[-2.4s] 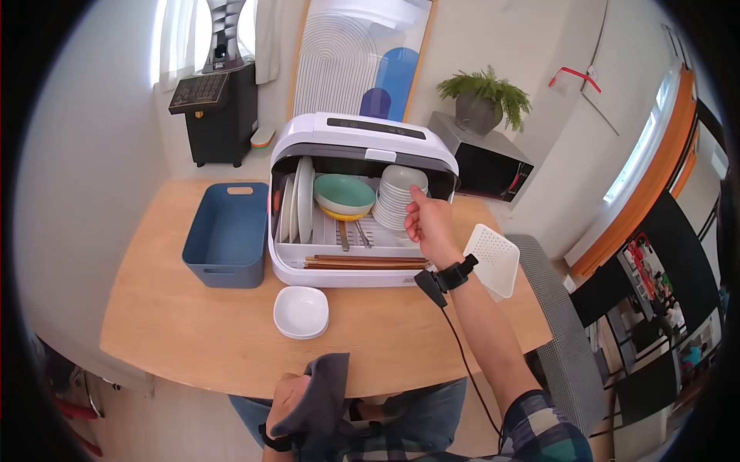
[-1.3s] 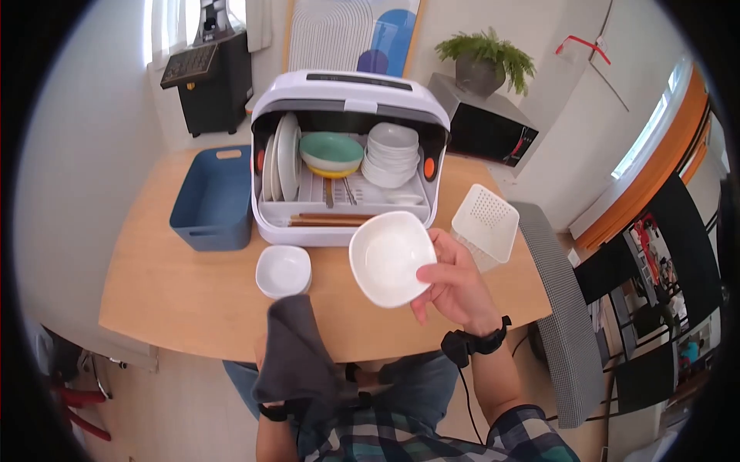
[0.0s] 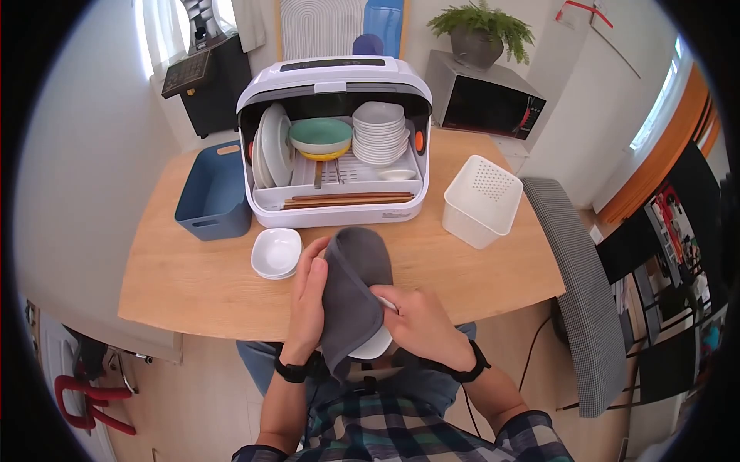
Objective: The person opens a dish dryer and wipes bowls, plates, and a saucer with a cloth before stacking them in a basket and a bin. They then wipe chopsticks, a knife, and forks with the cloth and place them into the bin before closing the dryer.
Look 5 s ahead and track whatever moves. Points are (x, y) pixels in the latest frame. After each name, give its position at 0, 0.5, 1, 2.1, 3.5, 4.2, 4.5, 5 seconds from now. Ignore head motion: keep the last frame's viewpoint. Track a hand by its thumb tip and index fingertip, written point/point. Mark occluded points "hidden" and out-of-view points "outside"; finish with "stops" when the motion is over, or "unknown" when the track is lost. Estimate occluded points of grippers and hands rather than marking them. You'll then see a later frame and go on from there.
dark gray cloth: (353, 289) (352, 291) (349, 294) (345, 290) (338, 305) (324, 336) (316, 341) (315, 339)
small white square bowl: (372, 331) (372, 329) (367, 323) (360, 306) (355, 289) (299, 254) (278, 249) (276, 250)
left hand: (319, 261)/(326, 243) (352, 305)/(348, 292) (352, 305)/(346, 298) (347, 293)/(340, 288) (339, 282)/(340, 275) (296, 317)/(302, 328) stops
right hand: (383, 308)/(368, 293) (380, 308)/(366, 296) (377, 306)/(362, 290) (374, 300)/(371, 293) (372, 297)/(370, 285) (320, 257)/(322, 238) (291, 251)/(298, 233) (340, 161)/(340, 183)

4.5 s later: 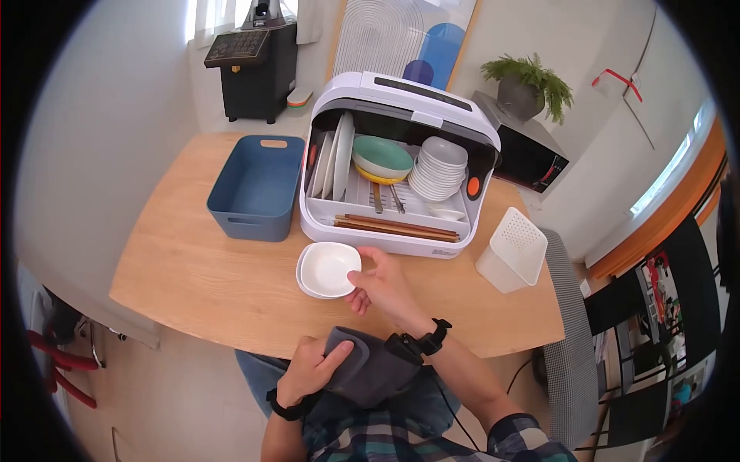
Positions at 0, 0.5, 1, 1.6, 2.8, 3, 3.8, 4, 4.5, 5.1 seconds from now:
dark gray cloth: (368, 367) (367, 366) (367, 367) (366, 363) (387, 347) (408, 347) (401, 343) (419, 344) (380, 337) (395, 337)
small white square bowl: (444, 152) (444, 152) (444, 152) (452, 208) (459, 313) (509, 293) (506, 260) (494, 259) (416, 318) (415, 320)
left hand: (348, 343)/(348, 349) (348, 346)/(347, 349) (346, 345)/(346, 349) (328, 334)/(340, 336) (307, 319)/(348, 304) (318, 320)/(354, 306) (368, 343)/(387, 325) (335, 331)/(377, 323) (389, 343)/(383, 314) (392, 324)/(391, 313)
right hand: (350, 273)/(352, 254) (418, 194)/(409, 214) (458, 159)/(458, 172) (475, 222)/(474, 238) (482, 324)/(458, 324) (537, 304)/(522, 308) (538, 278)/(521, 286) (515, 274)/(505, 289) (449, 331)/(461, 340) (435, 324)/(430, 319)

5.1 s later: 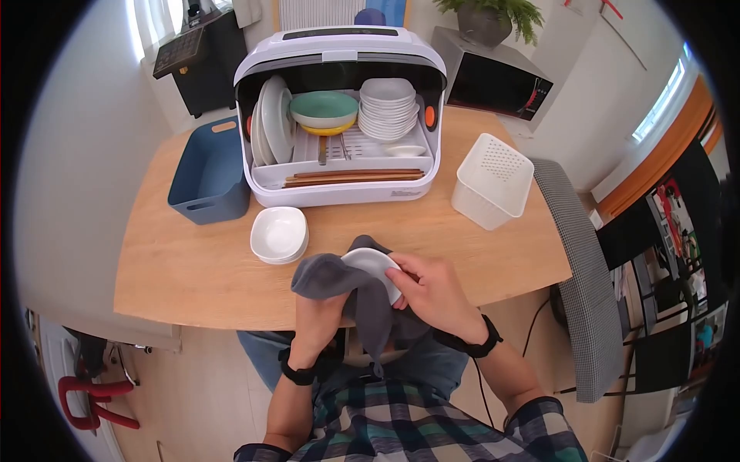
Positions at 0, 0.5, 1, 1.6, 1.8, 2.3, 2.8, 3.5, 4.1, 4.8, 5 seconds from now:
dark gray cloth: (353, 295) (354, 295) (358, 295) (357, 288) (358, 291) (361, 292) (363, 290) (331, 297) (332, 315) stops
small white square bowl: (371, 273) (374, 281) (374, 272) (382, 265) (379, 272) (381, 265) (378, 262) (376, 259) (281, 228) stops
left hand: (347, 280)/(345, 268) (352, 289)/(347, 267) (358, 281)/(356, 264) (370, 279)/(361, 263) (369, 279)/(358, 263) (369, 276)/(363, 262) (367, 274)/(366, 259) (325, 288)/(330, 275) (321, 332)/(321, 315) (310, 321)/(306, 292) (315, 325)/(309, 296)
right hand: (390, 275)/(385, 270) (391, 280)/(389, 267) (393, 281)/(386, 265) (388, 280)/(383, 263) (395, 279)/(391, 262) (399, 279)/(394, 261) (400, 277)/(394, 261) (400, 264)/(392, 251) (301, 224)/(302, 204) (375, 276)/(399, 284) (389, 303)/(396, 312)

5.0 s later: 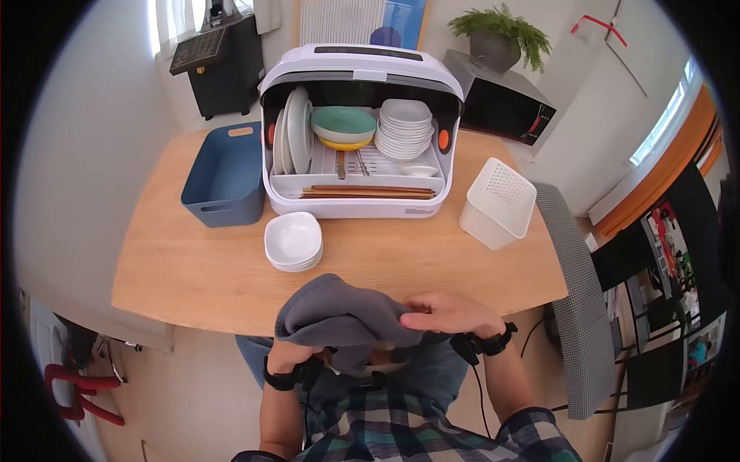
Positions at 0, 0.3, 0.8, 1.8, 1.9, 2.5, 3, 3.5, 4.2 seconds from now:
dark gray cloth: (345, 320) (404, 307) (393, 329) (349, 309) (349, 308) (350, 307) (369, 294) (362, 301) (365, 305)
small white square bowl: (406, 112) (406, 112) (406, 112) (405, 112) (406, 111) (406, 208) (391, 299) (398, 297) (397, 294)
left hand: (328, 333)/(322, 305) (351, 350)/(356, 332) (390, 321)/(392, 309) (328, 327)/(329, 314) (328, 326)/(328, 313) (342, 304)/(341, 290) (387, 300)/(393, 280) (386, 299)/(386, 287) (387, 300)/(383, 283)
right hand: (403, 314)/(407, 323) (450, 245)/(432, 237) (360, 253)/(353, 237) (418, 114)/(420, 129) (420, 113)/(423, 126) (432, 219)/(424, 212) (409, 310)/(404, 291) (410, 304)/(402, 283) (413, 303)/(405, 283)

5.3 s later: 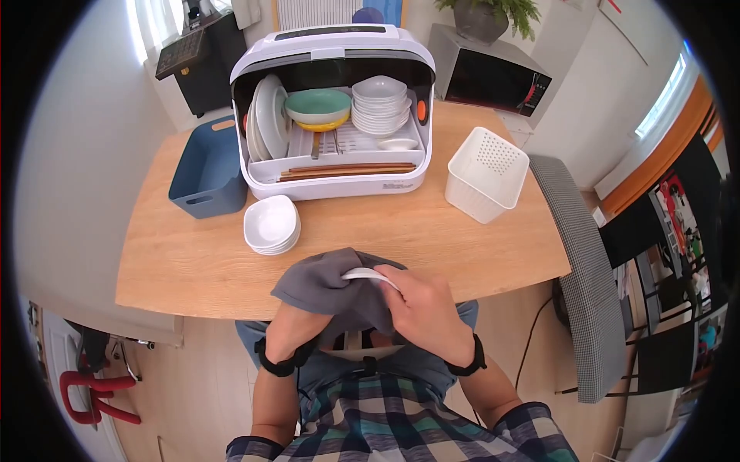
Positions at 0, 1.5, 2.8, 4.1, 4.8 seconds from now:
dark gray cloth: (332, 291) (332, 290) (306, 303) (309, 306) (325, 279)
small white square bowl: (369, 278) (354, 262) (266, 220) stops
small white square bowl: (379, 90) (379, 90) (379, 90) (370, 88) (362, 186)
left hand: (353, 283)/(358, 264) (321, 274)/(321, 261) (300, 303)/(301, 294) (297, 305)/(301, 297) (344, 278)/(346, 259)
right hand: (384, 280)/(380, 260) (380, 272)/(376, 258) (279, 226)/(284, 211) (383, 94)/(382, 107) (372, 291)/(354, 265)

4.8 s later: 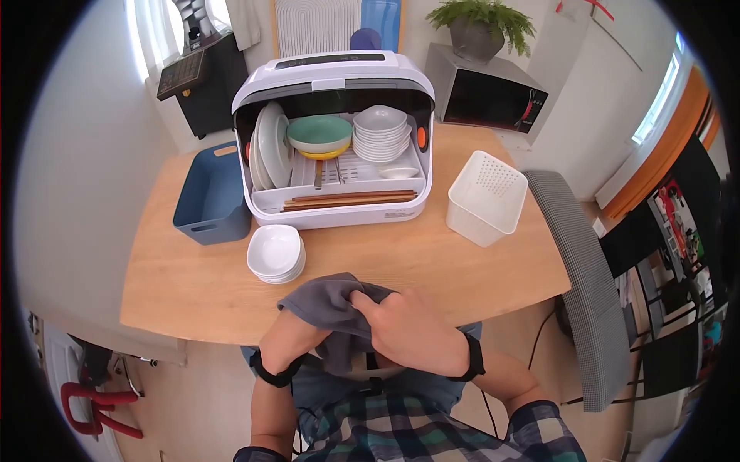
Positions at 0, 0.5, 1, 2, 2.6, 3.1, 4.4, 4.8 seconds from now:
dark gray cloth: (332, 310) (331, 314) (326, 308) (333, 310) (324, 306) (347, 307) (321, 328) (316, 324)
small white square bowl: (363, 219) (361, 303) (360, 300) (362, 288) (358, 289) (356, 280) (324, 263) (273, 245)
left hand: (349, 308)/(351, 290) (353, 312)/(358, 294) (346, 308)/(351, 290) (344, 295)/(340, 280) (340, 300)/(342, 285) (344, 292)/(336, 277) (292, 324)/(300, 316) (298, 327)/(304, 317)
right hand: (377, 320)/(359, 295) (387, 321)/(367, 291) (375, 309)/(369, 292) (382, 301)/(378, 285) (379, 303)/(375, 287) (383, 296)/(377, 277) (349, 271)/(345, 250) (291, 246)/(294, 219)

